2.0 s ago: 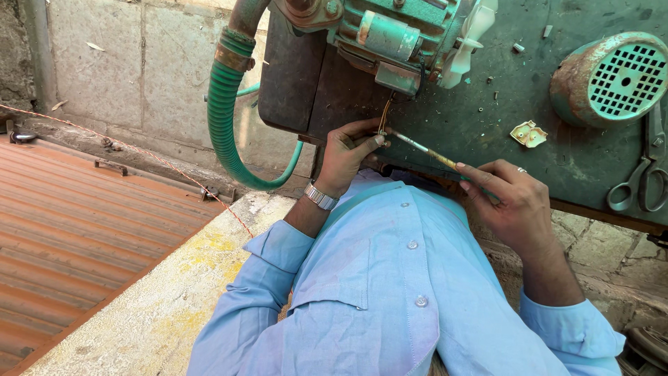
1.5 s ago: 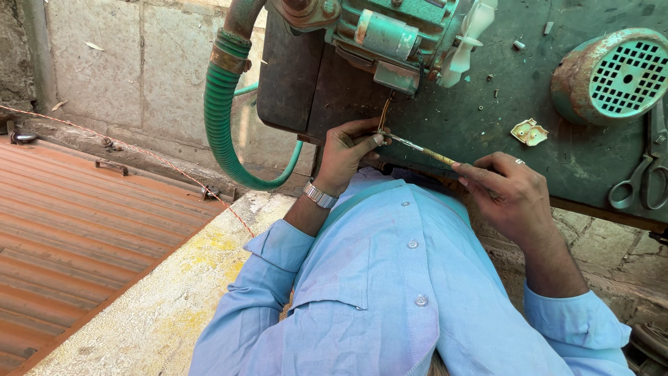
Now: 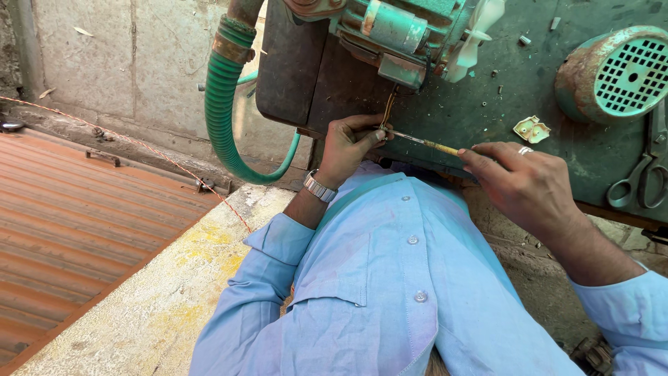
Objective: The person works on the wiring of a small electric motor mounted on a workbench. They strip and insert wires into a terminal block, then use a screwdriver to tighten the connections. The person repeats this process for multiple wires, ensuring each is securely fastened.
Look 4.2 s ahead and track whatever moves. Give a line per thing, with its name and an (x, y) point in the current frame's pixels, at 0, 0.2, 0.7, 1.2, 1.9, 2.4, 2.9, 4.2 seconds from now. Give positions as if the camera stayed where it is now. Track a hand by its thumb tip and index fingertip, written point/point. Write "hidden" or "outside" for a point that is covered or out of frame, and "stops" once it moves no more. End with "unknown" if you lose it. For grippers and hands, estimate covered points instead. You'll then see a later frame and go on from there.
green-handled screwdriver: (455, 153) (456, 156) (453, 151) (451, 148) (450, 150) (456, 154) (447, 145) (442, 147)
left hand: (382, 133)/(385, 117) (382, 132)/(386, 117) (382, 131)/(387, 117) (380, 129)/(387, 117) (381, 132)/(386, 118) (382, 131)/(386, 115) (380, 136)/(377, 111) (372, 126)/(375, 108)
right hand: (470, 172)/(465, 158) (470, 167)/(463, 158) (467, 174)/(461, 155) (467, 167)/(461, 149) (464, 171)/(460, 155) (468, 157)/(457, 153) (464, 170)/(456, 150) (457, 173)/(451, 154)

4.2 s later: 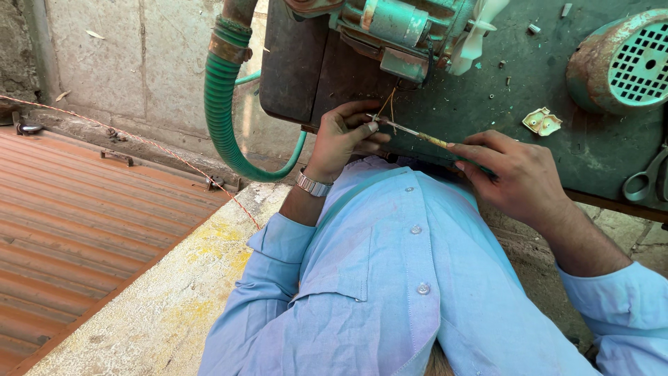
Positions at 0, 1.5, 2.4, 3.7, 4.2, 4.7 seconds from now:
green-handled screwdriver: (443, 144) (441, 147) (443, 146) (475, 135) (470, 101) (485, 112)
left hand: (372, 124)/(376, 106) (373, 122)/(382, 115) (373, 121)/(382, 115) (375, 123)/(380, 111) (384, 126)/(383, 118) (377, 120)/(377, 101)
right hand: (458, 169)/(452, 150) (458, 172)/(452, 157) (459, 173)/(454, 156) (487, 156)/(489, 136) (465, 121)/(467, 111) (403, 132)/(394, 124)

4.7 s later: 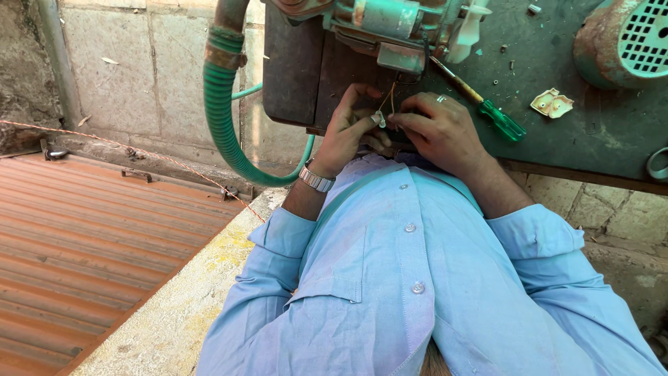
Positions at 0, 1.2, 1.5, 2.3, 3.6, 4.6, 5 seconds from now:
left hand: (376, 117)/(376, 98) (369, 120)/(378, 101) (363, 112)/(377, 97) (386, 127)/(380, 101) (382, 121)/(380, 95) (377, 118)/(385, 103) (374, 114)/(383, 98)
right hand: (403, 127)/(393, 119) (403, 114)/(402, 108) (397, 117)/(393, 111) (391, 118)/(393, 109) (413, 119)/(400, 111) (391, 115)/(391, 109) (390, 116)/(393, 110)

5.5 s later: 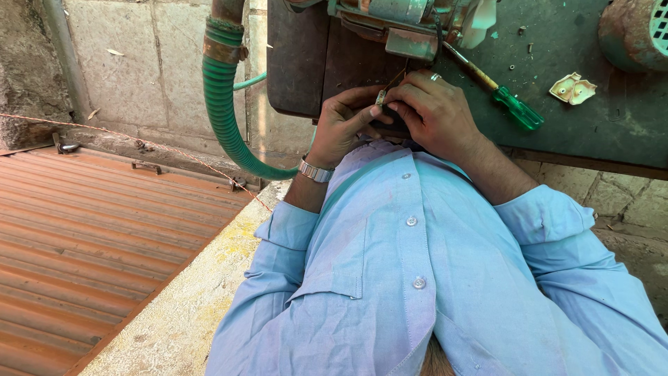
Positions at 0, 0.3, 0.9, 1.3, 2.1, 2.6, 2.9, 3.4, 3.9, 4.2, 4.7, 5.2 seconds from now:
small white terminal block: (380, 98) (374, 97) (378, 106) (381, 102) (381, 108) (379, 106) (380, 108) (383, 136) (385, 161) (378, 133) (375, 118) (375, 107)
thin yellow motor wires: (397, 78) (394, 77) (390, 86) (391, 84) (391, 84) (392, 81) (392, 83) (393, 116) (395, 143) (392, 107) (385, 92) (390, 90)
left hand: (376, 108)/(382, 89) (372, 106)/(372, 82) (378, 104)/(377, 89) (380, 103)/(380, 96) (383, 114)/(377, 110) (378, 112)/(377, 100) (380, 112)/(377, 105) (384, 132)/(379, 123) (384, 163)/(381, 158) (370, 143)/(355, 103) (377, 131)/(368, 107) (374, 117)/(376, 97)
right hand: (390, 106)/(393, 98) (395, 105)/(397, 99) (394, 102)/(395, 95) (395, 102)/(395, 95) (395, 106)/(406, 100) (394, 106)/(406, 98) (392, 107)/(406, 102) (395, 131)/(395, 119) (398, 165)/(397, 156) (400, 127)/(400, 118) (393, 120)/(392, 110) (388, 114)/(388, 105)

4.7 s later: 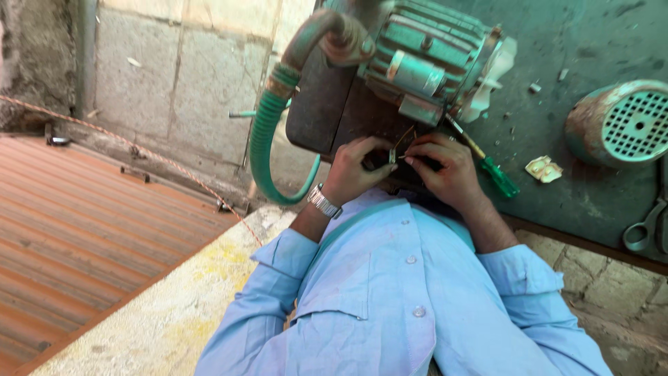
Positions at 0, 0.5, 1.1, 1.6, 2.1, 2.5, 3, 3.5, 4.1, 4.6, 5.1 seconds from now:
green-handled screwdriver: (481, 155) (481, 155) (481, 155) (481, 155) (481, 155) (481, 155) (471, 147) (447, 171) (440, 168) (454, 168) (456, 165)
small white terminal block: (392, 157) (395, 147) (397, 147) (401, 151) (394, 150) (385, 147) stops
thin yellow motor wires: (406, 137) (412, 135) (412, 137) (413, 137) (404, 133) (395, 129) stops
left hand: (392, 168)/(388, 146) (393, 155)/(397, 139) (397, 158)/(397, 139) (396, 157)/(400, 139) (389, 153)/(395, 146) (381, 148)/(386, 141) stops
right hand: (409, 162)/(410, 153) (408, 155)/(409, 148) (406, 159)/(408, 152) (411, 159)/(410, 151) (407, 159)/(405, 151) (404, 154)/(401, 146) (466, 150)/(469, 137) (454, 189)/(444, 164) (442, 183)/(436, 160) (462, 181)/(453, 168) (465, 178)/(455, 166)

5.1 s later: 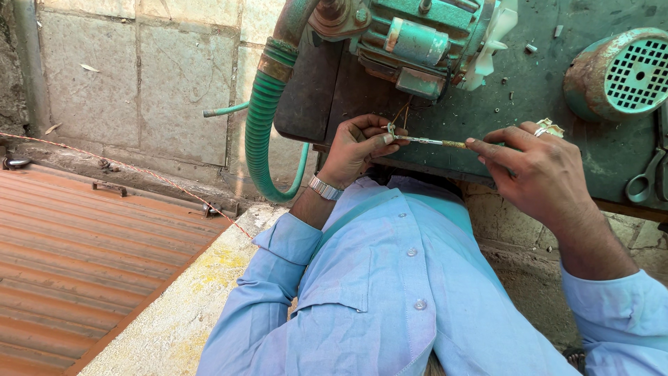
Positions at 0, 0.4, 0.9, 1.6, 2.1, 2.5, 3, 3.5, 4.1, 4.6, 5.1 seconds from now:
green-handled screwdriver: (466, 145) (473, 146) (478, 150) (477, 147) (477, 147) (477, 146) (477, 145) (477, 148) (469, 160) (453, 152) (452, 155)
small white terminal block: (391, 131) (391, 130) (392, 129) (396, 128) (399, 127) (398, 127) (398, 126) (397, 126) (396, 122) (385, 118) (385, 124)
left hand: (388, 135)/(390, 124) (389, 134)/(391, 124) (389, 134)/(390, 123) (391, 132)/(394, 121) (391, 126)/(396, 120) (391, 126)/(397, 119) (391, 126)/(394, 121) (390, 124)/(393, 121) (390, 124)/(393, 118) (384, 118)/(385, 115) (381, 121)/(381, 120)
right hand: (481, 158)/(469, 147) (501, 155)/(481, 141) (498, 170)/(489, 146) (500, 170)/(499, 135) (502, 171)/(504, 143) (502, 166)/(501, 139) (497, 171)/(501, 140) (498, 175)/(500, 146) (489, 163)/(484, 145) (484, 174)/(464, 159) (477, 163)/(464, 153)

